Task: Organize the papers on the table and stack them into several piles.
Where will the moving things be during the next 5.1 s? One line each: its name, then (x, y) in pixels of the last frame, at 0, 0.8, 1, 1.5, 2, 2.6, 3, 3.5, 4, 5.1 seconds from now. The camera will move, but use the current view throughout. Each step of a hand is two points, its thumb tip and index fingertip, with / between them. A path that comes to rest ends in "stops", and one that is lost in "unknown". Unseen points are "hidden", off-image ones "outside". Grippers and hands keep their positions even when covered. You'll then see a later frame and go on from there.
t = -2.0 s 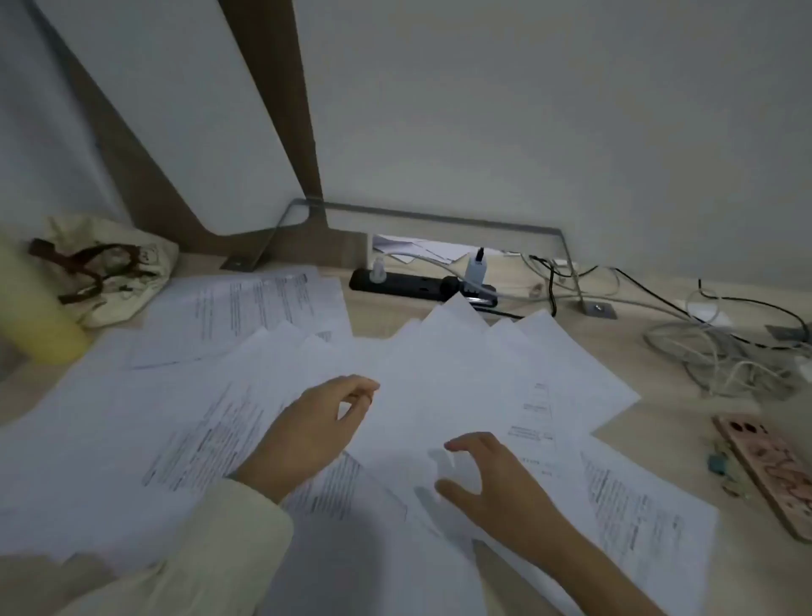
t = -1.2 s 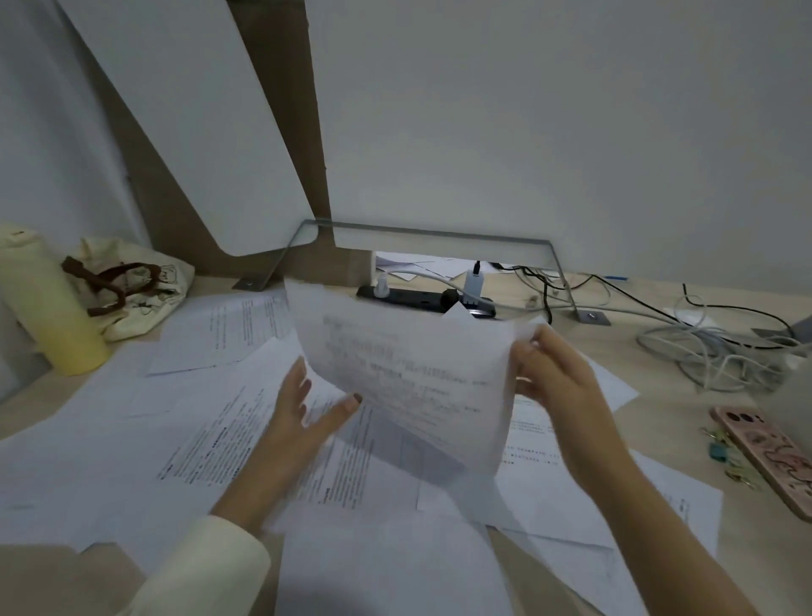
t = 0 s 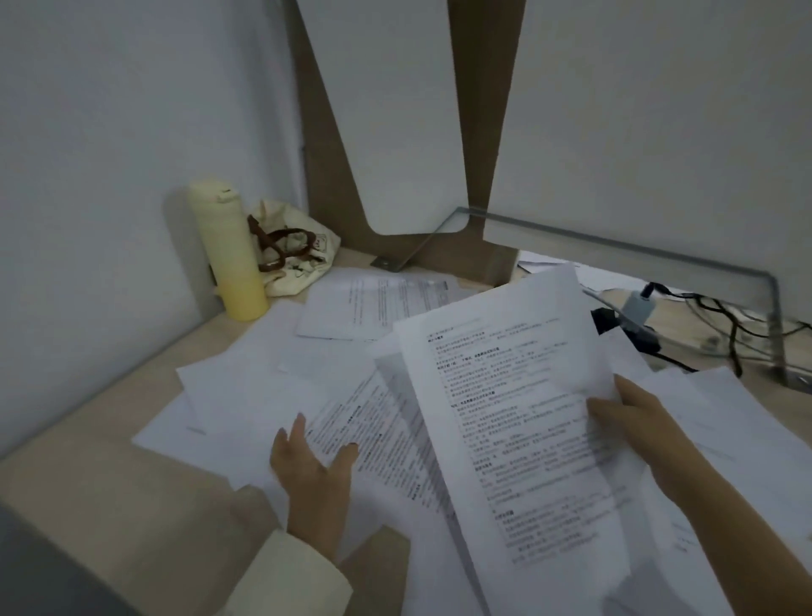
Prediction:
white sheet with dense text: (527, 445) (409, 469) (412, 469) (451, 392) (515, 489) (509, 505) (501, 501) (476, 498) hidden hidden
white sheet with dense text: (381, 445) (386, 344) (390, 343) (330, 288) (448, 356) hidden hidden hidden hidden hidden
white sheet with boxed text: (723, 476) (723, 476) (723, 476) (723, 476) (723, 476) (727, 531) (752, 504) (709, 492) (548, 528) (525, 506)
white sheet with boxed text: hidden hidden hidden hidden hidden hidden hidden hidden (654, 455) (633, 460)
left hand: (355, 437)/(306, 411) (327, 444)/(341, 429) (322, 453)/(337, 425) (385, 391)/(388, 380) (464, 473)/(469, 448) (450, 485)/(455, 464) (443, 483)/(447, 463) (443, 478)/(445, 461) (456, 476)/(451, 455) (445, 479)/(449, 457)
right hand: (584, 398)/(575, 381) (448, 404)/(466, 388) (442, 403)/(459, 404) (540, 362)/(528, 344) (706, 489)/(696, 468) (764, 552)/(759, 550) (806, 541)/(780, 524) (735, 524)/(725, 509) (602, 518)/(586, 511) (681, 495)/(749, 478)

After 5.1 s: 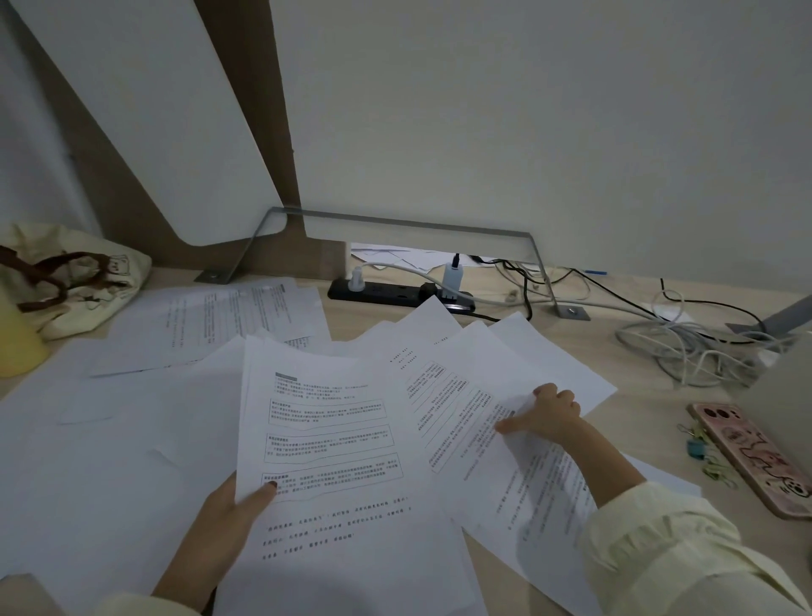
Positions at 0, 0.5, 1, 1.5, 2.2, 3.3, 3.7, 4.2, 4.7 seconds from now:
white sheet with boxed text: (336, 476) (335, 471) (335, 477) (341, 479) (286, 472) hidden hidden (267, 507) hidden
white sheet with boxed text: (457, 406) (457, 403) (463, 379) (493, 274) (410, 483) (343, 506) (343, 502) (408, 500) (349, 510)
left hand: (277, 479)/(284, 456) (274, 480)/(281, 458) (278, 479)/(284, 459) (282, 479)/(279, 455) (276, 472)/(234, 414) (260, 464)/(256, 496) (257, 460)/(263, 490) (241, 458)/(256, 475) (241, 451)/(257, 470)
right hand: (492, 423)/(538, 394) (501, 409)/(521, 400) (535, 388)/(519, 385) (630, 245)/(617, 246) (405, 351)/(414, 364) (403, 424)/(430, 369) (414, 440)/(412, 434) (474, 449)/(457, 439) (411, 454)/(401, 430)

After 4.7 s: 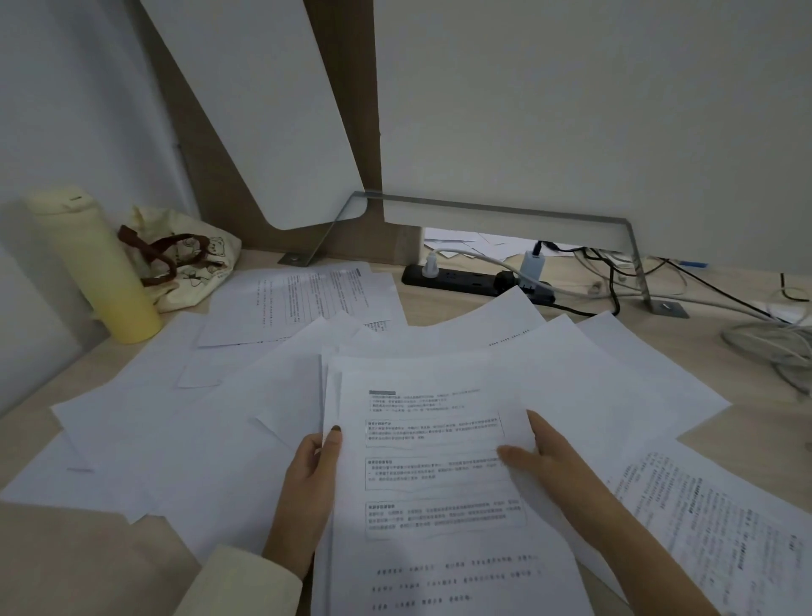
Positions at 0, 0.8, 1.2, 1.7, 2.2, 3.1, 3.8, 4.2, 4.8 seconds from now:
white sheet with boxed text: (441, 495) (424, 464) (351, 492) (355, 507) (351, 504) hidden hidden hidden hidden
white sheet with boxed text: hidden outside outside (482, 523) outside (392, 508) (380, 504) (491, 488) (533, 478)
white sheet with dense text: (710, 533) (710, 533) (710, 533) (710, 533) (710, 533) (710, 533) (710, 533) (710, 533) (695, 558)
left hand: (337, 426)/(350, 446) (347, 446)/(342, 420) (269, 482)/(265, 452) (266, 498)/(266, 469) (268, 497)/(271, 471) (292, 500)/(292, 474) (324, 519)/(313, 465) (406, 467)/(397, 414) (465, 457)/(464, 430)
right hand: (500, 446)/(489, 421) (557, 455)/(541, 438) (569, 545)/(559, 510) (507, 511)/(493, 547) (594, 516)/(548, 471) (351, 558)/(324, 491) (346, 548)/(320, 526) (657, 463)/(640, 447) (695, 500)/(746, 496)

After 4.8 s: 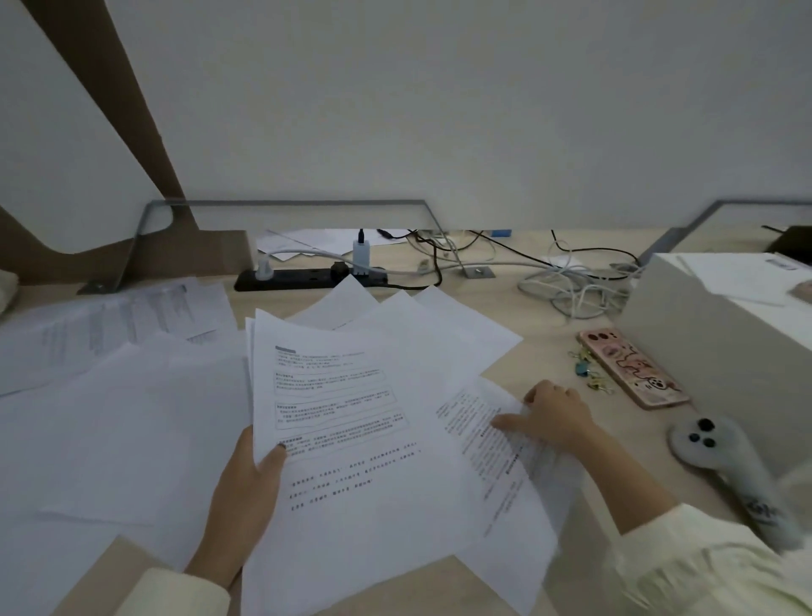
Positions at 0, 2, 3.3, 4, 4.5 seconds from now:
white sheet with boxed text: (355, 438) (315, 367) hidden hidden hidden
white sheet with dense text: (501, 464) (420, 466) (345, 425) (361, 354) (394, 376)
left hand: (284, 438)/(284, 413) (284, 425)/(300, 416) (269, 434)/(268, 404) (271, 372)/(249, 328) (315, 391)/(303, 376)
right hand: (489, 416)/(529, 403) (463, 357)/(445, 356) (376, 348)/(415, 309) (434, 352)/(408, 325) (446, 385)/(431, 365)

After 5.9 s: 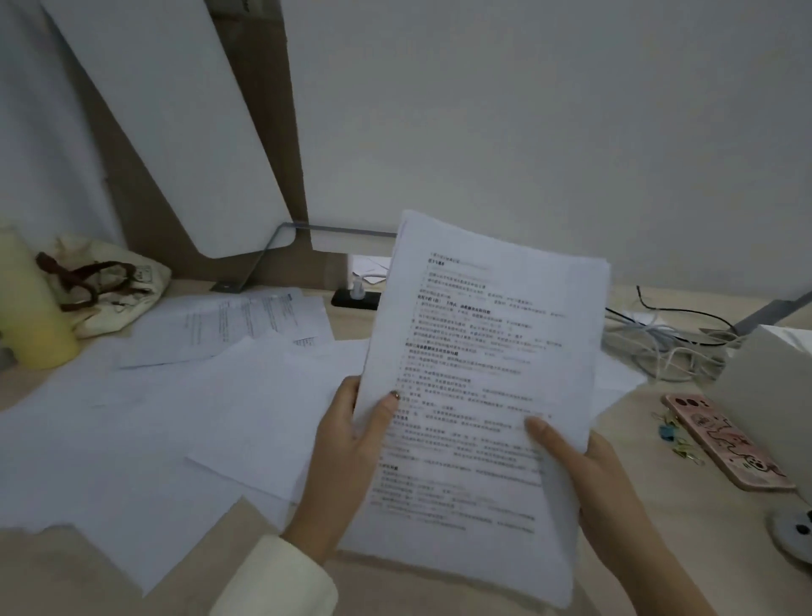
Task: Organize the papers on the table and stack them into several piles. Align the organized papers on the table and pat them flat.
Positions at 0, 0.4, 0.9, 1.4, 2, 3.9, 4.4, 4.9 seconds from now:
white sheet with dense text: (480, 400) (187, 478) (85, 529) (189, 456) stops
white sheet with boxed text: (564, 373) (564, 373) (564, 373) (564, 373) (564, 373) (412, 207) (407, 327) (407, 407)
white sheet with little text: (407, 340) (407, 340) (407, 340) (407, 340) (407, 340) (447, 437) (446, 491) (443, 545)
left hand: (393, 395)/(397, 383) (112, 437)/(126, 424) (161, 515)/(171, 474) (244, 480)/(231, 428) (461, 465)/(442, 445) (429, 318)/(426, 289) (372, 381)/(377, 361) (368, 429)/(369, 416)
right hand: (528, 424)/(514, 405) (281, 480)/(266, 455) (197, 506)/(195, 498) (473, 404)/(468, 391) (576, 444)/(586, 429) (438, 325)/(426, 302) (524, 375)/(510, 376) (510, 434)/(492, 424)

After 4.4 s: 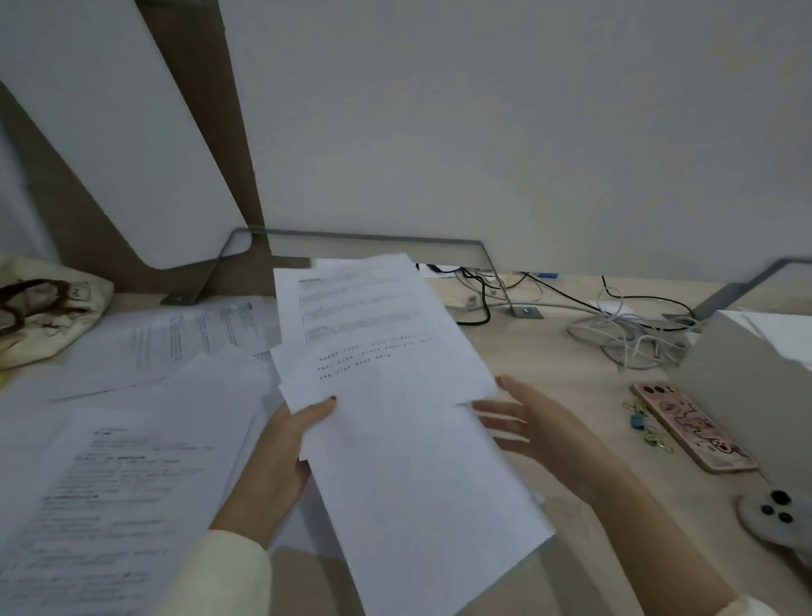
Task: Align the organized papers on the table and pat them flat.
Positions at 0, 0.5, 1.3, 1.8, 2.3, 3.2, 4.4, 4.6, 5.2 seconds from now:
white sheet with boxed text: (374, 337) (380, 419) (460, 403) (401, 480) (398, 480) (375, 509) (345, 423) (338, 452) hidden
white sheet with little text: (425, 502) (426, 557) (380, 507) hidden hidden hidden hidden hidden hidden
white sheet with boxed text: (423, 409) (423, 409) (423, 409) (423, 409) (502, 444) (461, 400) (431, 460) (468, 494) (404, 496)
left hand: (338, 399)/(343, 375) (338, 448)/(339, 432) (325, 445)/(333, 428) (326, 447)/(328, 426) (313, 425)/(322, 419) (332, 430)/(345, 419) (318, 436)/(331, 422) (325, 441)/(303, 412) (334, 457)/(300, 409)
right hand: (497, 381)/(483, 382) (487, 440)/(468, 431) (537, 454)/(518, 450) (524, 454)/(542, 436) (531, 458)/(547, 467) (390, 433)/(374, 400) (503, 444)/(491, 438) (511, 427)/(505, 415) (456, 434)/(454, 415)

